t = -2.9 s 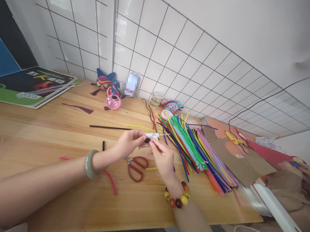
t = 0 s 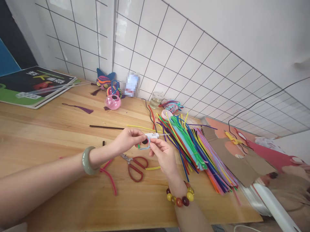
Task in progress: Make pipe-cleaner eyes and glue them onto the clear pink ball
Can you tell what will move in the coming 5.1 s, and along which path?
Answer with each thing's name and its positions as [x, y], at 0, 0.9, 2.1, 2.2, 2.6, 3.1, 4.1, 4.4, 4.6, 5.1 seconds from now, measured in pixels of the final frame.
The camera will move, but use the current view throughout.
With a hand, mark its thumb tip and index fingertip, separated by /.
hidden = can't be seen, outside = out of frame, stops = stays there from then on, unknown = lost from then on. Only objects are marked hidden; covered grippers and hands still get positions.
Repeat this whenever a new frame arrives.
left hand: [147, 138]/[147, 142] [149, 138]/[147, 146] [153, 149]/[151, 150] [152, 149]/[152, 152] [150, 144]/[148, 149] [147, 146]/[143, 148] [149, 144]/[150, 141] [148, 141]/[150, 138] [148, 141]/[148, 144] [149, 138]/[147, 142]
right hand: [151, 143]/[150, 141] [150, 144]/[149, 147] [154, 141]/[153, 145] [154, 142]/[152, 144] [154, 142]/[153, 145] [152, 141]/[150, 144] [147, 146]/[147, 149] [149, 144]/[149, 149] [149, 144]/[148, 148] [150, 143]/[148, 145]

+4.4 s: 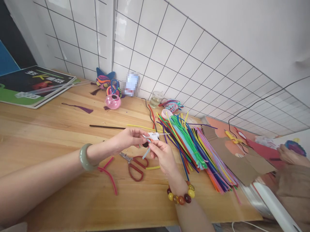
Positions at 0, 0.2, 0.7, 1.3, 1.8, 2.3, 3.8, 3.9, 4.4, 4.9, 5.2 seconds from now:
black and light-blue pipe-cleaner eye: [146, 144] [146, 144] [146, 142] [147, 141] [147, 142] [149, 141] [146, 143] [146, 143] [147, 141] [152, 139] [152, 139]
left hand: [148, 140]/[150, 138] [149, 140]/[148, 144] [149, 138]/[147, 142] [149, 139]/[149, 142] [146, 131]/[148, 141] [147, 136]/[148, 142] [149, 139]/[147, 144] [149, 140]/[148, 145] [143, 129]/[140, 130] [139, 120]/[138, 125] [140, 122]/[138, 127]

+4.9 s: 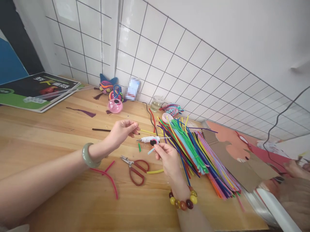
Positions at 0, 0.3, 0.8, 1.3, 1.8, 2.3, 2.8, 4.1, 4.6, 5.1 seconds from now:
black and light-blue pipe-cleaner eye: [153, 142] [153, 143] [151, 144] [151, 144] [151, 144] [150, 145] [149, 145] [145, 147] stops
left hand: [140, 124]/[139, 128] [141, 126]/[139, 130] [142, 127]/[139, 132] [145, 132]/[139, 130] [144, 129]/[139, 134] [142, 127]/[139, 137] [148, 137]/[149, 140] [149, 143]/[146, 147] [151, 143]/[147, 148] [150, 143]/[148, 149]
right hand: [155, 145]/[154, 150] [154, 145]/[154, 151] [153, 145]/[152, 152] [153, 146]/[153, 152] [152, 145]/[152, 152] [152, 147]/[152, 153] [151, 147]/[151, 152] [146, 149]/[145, 155] stops

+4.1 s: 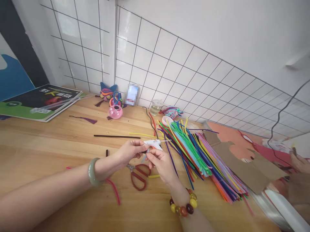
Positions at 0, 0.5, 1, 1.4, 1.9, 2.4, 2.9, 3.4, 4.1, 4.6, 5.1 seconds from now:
black and light-blue pipe-cleaner eye: [146, 151] [147, 151] [146, 152] [148, 150] [152, 146] [146, 154] [144, 153] [145, 153] [145, 156] [142, 151] [138, 140]
left hand: [150, 147]/[147, 151] [151, 147]/[148, 152] [150, 146]/[149, 153] [147, 138]/[149, 150] [149, 144]/[149, 151] [152, 153]/[149, 156] [149, 149]/[147, 151] [151, 148]/[147, 152] [151, 152]/[149, 157] [149, 147]/[145, 151] [143, 137]/[138, 140]
right hand: [147, 153]/[146, 159] [147, 153]/[146, 159] [147, 153]/[147, 160] [150, 153]/[150, 158] [153, 150]/[153, 154] [147, 157]/[148, 161] [149, 154]/[148, 164] [146, 155]/[147, 162] [147, 158]/[148, 163] [153, 150]/[150, 156] [169, 141]/[166, 145]

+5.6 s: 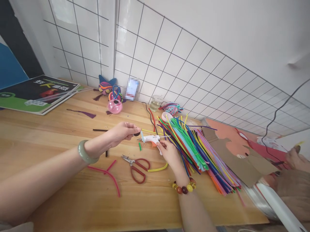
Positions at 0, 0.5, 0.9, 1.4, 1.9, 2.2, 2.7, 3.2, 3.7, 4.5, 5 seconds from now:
black and light-blue pipe-cleaner eye: [137, 133] [137, 133] [137, 132] [136, 132] [135, 125] [140, 133] [143, 138] [143, 140] [143, 140] [140, 132] [140, 133]
red-handled scissors: [137, 167] [137, 167] [137, 167] [135, 169] [143, 151] [146, 151] [148, 153] [148, 154] [149, 154] [148, 156] [137, 170]
left hand: [143, 130]/[138, 134] [142, 130]/[138, 133] [142, 128]/[136, 132] [142, 128]/[136, 132] [138, 122]/[137, 124] [143, 128]/[142, 132] [147, 133]/[147, 138] [148, 134]/[146, 140] [147, 134]/[146, 140] [143, 127]/[142, 131] [144, 128]/[142, 133]
right hand: [158, 143]/[157, 143] [160, 143]/[158, 143] [158, 144]/[156, 143] [143, 174]/[134, 165] [140, 159]/[141, 145] [140, 157]/[145, 143] [141, 154]/[144, 146] [141, 153]/[143, 145] [143, 150]/[143, 143] [141, 155]/[142, 147] [143, 157]/[139, 154]

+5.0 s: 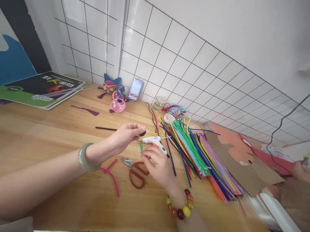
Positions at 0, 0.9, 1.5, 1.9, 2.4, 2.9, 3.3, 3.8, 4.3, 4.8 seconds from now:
black and light-blue pipe-cleaner eye: [143, 133] [146, 143] [147, 150] [147, 152] [145, 151] [149, 145] [153, 142] [150, 145] stops
left hand: [147, 129]/[145, 133] [153, 138]/[149, 144] [155, 146]/[151, 151] [155, 150]/[153, 154] [152, 147]/[150, 151] [152, 136]/[154, 143] [154, 145]/[153, 145] [151, 148]/[150, 148] [151, 146]/[151, 146] [152, 143]/[151, 145]
right hand: [144, 158]/[140, 155] [148, 154]/[148, 140] [153, 149]/[152, 153] [150, 151]/[151, 154] [149, 149]/[146, 156] [153, 146]/[151, 150] [156, 145]/[154, 149] [153, 148]/[153, 151] [153, 147]/[152, 150] [151, 147]/[153, 152]

